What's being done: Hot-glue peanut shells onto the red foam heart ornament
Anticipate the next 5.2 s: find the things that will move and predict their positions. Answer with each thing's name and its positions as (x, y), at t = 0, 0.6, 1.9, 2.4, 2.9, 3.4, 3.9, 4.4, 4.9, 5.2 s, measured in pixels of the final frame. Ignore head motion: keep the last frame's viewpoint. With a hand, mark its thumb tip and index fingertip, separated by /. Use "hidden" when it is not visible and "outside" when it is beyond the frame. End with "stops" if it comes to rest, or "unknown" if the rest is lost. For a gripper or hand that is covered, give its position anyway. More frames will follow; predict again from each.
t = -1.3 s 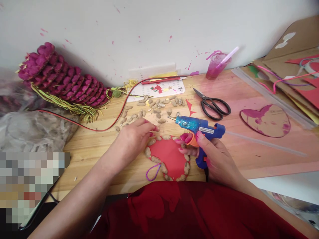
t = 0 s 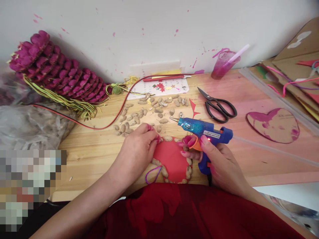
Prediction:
left hand: (156, 137)/(157, 144) (151, 142)/(160, 134) (155, 137)/(158, 144) (152, 156)/(163, 140) (155, 157)/(165, 141) (155, 157)/(166, 141) (154, 157)/(166, 142) (156, 153)/(164, 143) (159, 155)/(164, 144) (159, 156)/(164, 143)

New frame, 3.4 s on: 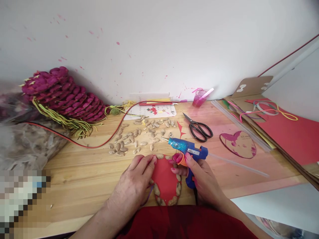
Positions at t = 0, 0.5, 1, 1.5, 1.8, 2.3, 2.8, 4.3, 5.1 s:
blue hot glue gun: (190, 151) (190, 151) (190, 151) (190, 152) (189, 151) (189, 150) (189, 151) (218, 192) (216, 188)
red foam heart edged with peanut shells: (164, 178) (164, 180) (163, 179) (165, 179) (165, 178) (164, 178) (164, 178) (165, 186) (159, 169)
left hand: (147, 175)/(158, 159) (146, 175)/(158, 159) (149, 170)/(156, 161) (151, 173)/(156, 161) (152, 174)/(156, 161) (150, 172)/(156, 162) (152, 174)/(156, 161) (156, 164)/(156, 163) (141, 162)/(150, 156)
right hand: (184, 153)/(175, 158) (185, 152)/(177, 157) (185, 152)/(178, 156) (183, 154)/(178, 156) (184, 154)/(177, 157) (184, 154)/(177, 156) (184, 154)/(178, 156) (218, 194)/(203, 207) (213, 189)/(201, 196)

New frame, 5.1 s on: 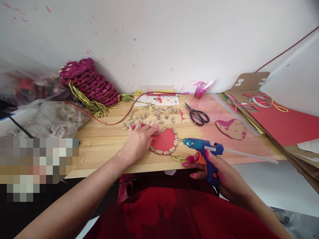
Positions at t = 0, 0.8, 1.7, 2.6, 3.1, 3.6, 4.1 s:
blue hot glue gun: (206, 149) (206, 148) (213, 142) (207, 129) stops
red foam heart edged with peanut shells: (163, 141) (167, 146) (167, 143) stops
left hand: (149, 135)/(156, 133) (162, 154)/(163, 134) (156, 151)/(155, 128) (122, 103)/(128, 91) (134, 104)/(134, 109) (133, 108)/(136, 109) (140, 109)/(148, 108)
right hand: (204, 149)/(194, 155) (201, 150)/(192, 151) (213, 142)/(203, 149) (205, 129)/(198, 135) stops

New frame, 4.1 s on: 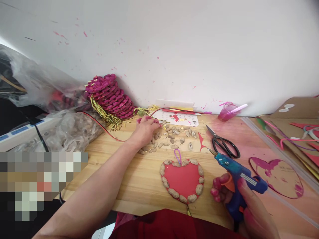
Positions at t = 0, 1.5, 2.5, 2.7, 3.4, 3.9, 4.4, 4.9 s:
left hand: (153, 127)/(162, 127) (157, 122)/(159, 123) (155, 123)/(156, 125) (154, 124)/(155, 126) (164, 125)/(166, 127) (159, 130)/(162, 131) (162, 126)/(167, 128) (169, 129)/(167, 125)

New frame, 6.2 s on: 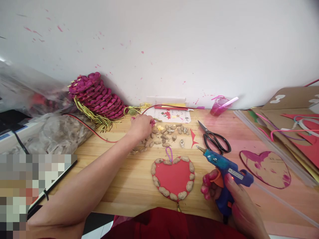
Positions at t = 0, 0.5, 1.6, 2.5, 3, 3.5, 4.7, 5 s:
left hand: (150, 124)/(153, 125) (153, 125)/(156, 127) (160, 128)/(161, 127) (155, 109)/(157, 109) (150, 119)/(152, 119) (147, 108)/(148, 107) (148, 123)/(149, 123) (148, 123)/(149, 124)

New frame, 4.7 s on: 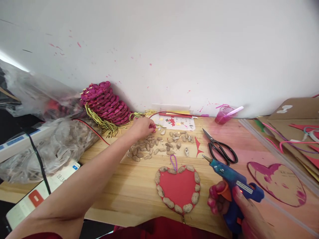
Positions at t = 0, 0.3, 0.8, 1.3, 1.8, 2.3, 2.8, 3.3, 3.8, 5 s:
left hand: (153, 130)/(154, 129) (153, 129)/(154, 131) (154, 118)/(155, 119) (152, 127)/(152, 129) (153, 120)/(153, 122) (153, 121)/(157, 121) (156, 126)/(157, 128) (158, 121)/(157, 122) (155, 123)/(156, 123) (155, 129)/(154, 132)

